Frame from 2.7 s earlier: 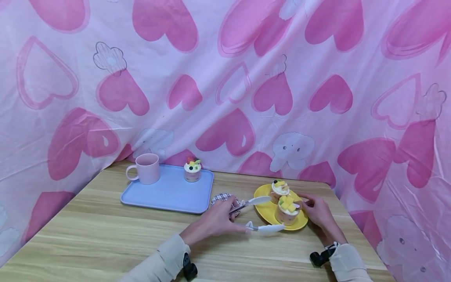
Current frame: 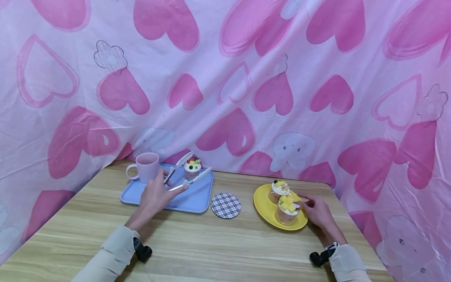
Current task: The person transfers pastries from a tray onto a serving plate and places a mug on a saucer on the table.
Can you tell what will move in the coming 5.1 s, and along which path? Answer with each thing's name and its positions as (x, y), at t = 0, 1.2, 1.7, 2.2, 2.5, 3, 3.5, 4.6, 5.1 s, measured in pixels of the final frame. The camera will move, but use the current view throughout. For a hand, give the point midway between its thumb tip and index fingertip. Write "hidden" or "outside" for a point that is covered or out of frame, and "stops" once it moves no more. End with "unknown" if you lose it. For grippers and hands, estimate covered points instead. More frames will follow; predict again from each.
white and steel serving tongs: (174, 181) (171, 183) (171, 183) (174, 182) (176, 182) (184, 185) (192, 187) (216, 194) (221, 194)
cupcake topped with strawberry and blueberry: (192, 169) (192, 169) (192, 170) (195, 168) (199, 168) (208, 171) (216, 175) (239, 184) (246, 185)
left hand: (177, 182) (171, 188) (171, 188) (173, 186) (176, 186) (185, 189) (193, 191) (214, 200) (221, 200)

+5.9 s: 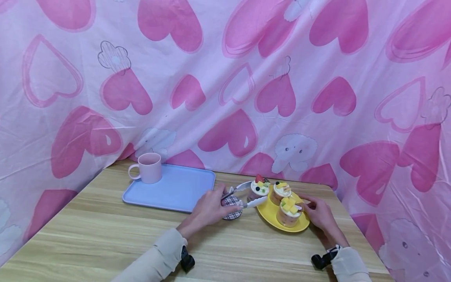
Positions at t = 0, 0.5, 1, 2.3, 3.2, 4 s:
white and steel serving tongs: (236, 199) (243, 202) (245, 204) (229, 200) (204, 191) (182, 195)
cupcake topped with strawberry and blueberry: (259, 191) (267, 195) (270, 198) stops
left hand: (235, 204) (242, 207) (245, 210) (231, 204) (207, 196) (183, 201)

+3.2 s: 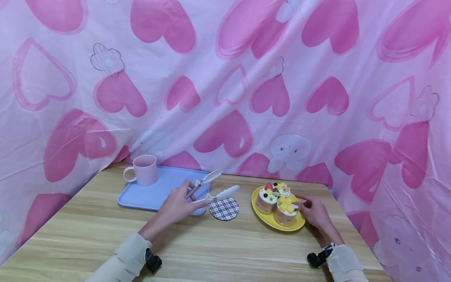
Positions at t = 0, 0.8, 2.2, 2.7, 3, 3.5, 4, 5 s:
white and steel serving tongs: (200, 192) (178, 196) (160, 208) stops
left hand: (203, 197) (179, 202) (158, 213) (155, 214) (150, 190) (132, 166) (127, 167) (128, 168)
right hand: (299, 201) (299, 202) (306, 174) (268, 170) (249, 175) (225, 183) (209, 193) (216, 198)

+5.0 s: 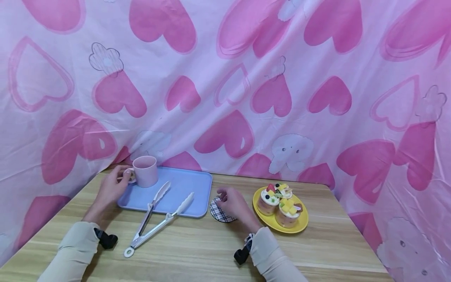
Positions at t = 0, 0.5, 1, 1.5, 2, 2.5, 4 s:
pink mug: (145, 172) (146, 172) (145, 171) (150, 168) (164, 165) (187, 172) (225, 193)
left hand: (127, 169) (128, 171) (129, 170) (134, 168) (147, 164) (171, 169) (211, 187)
right hand: (217, 199) (228, 200) (231, 201) (233, 202) (235, 204) stops

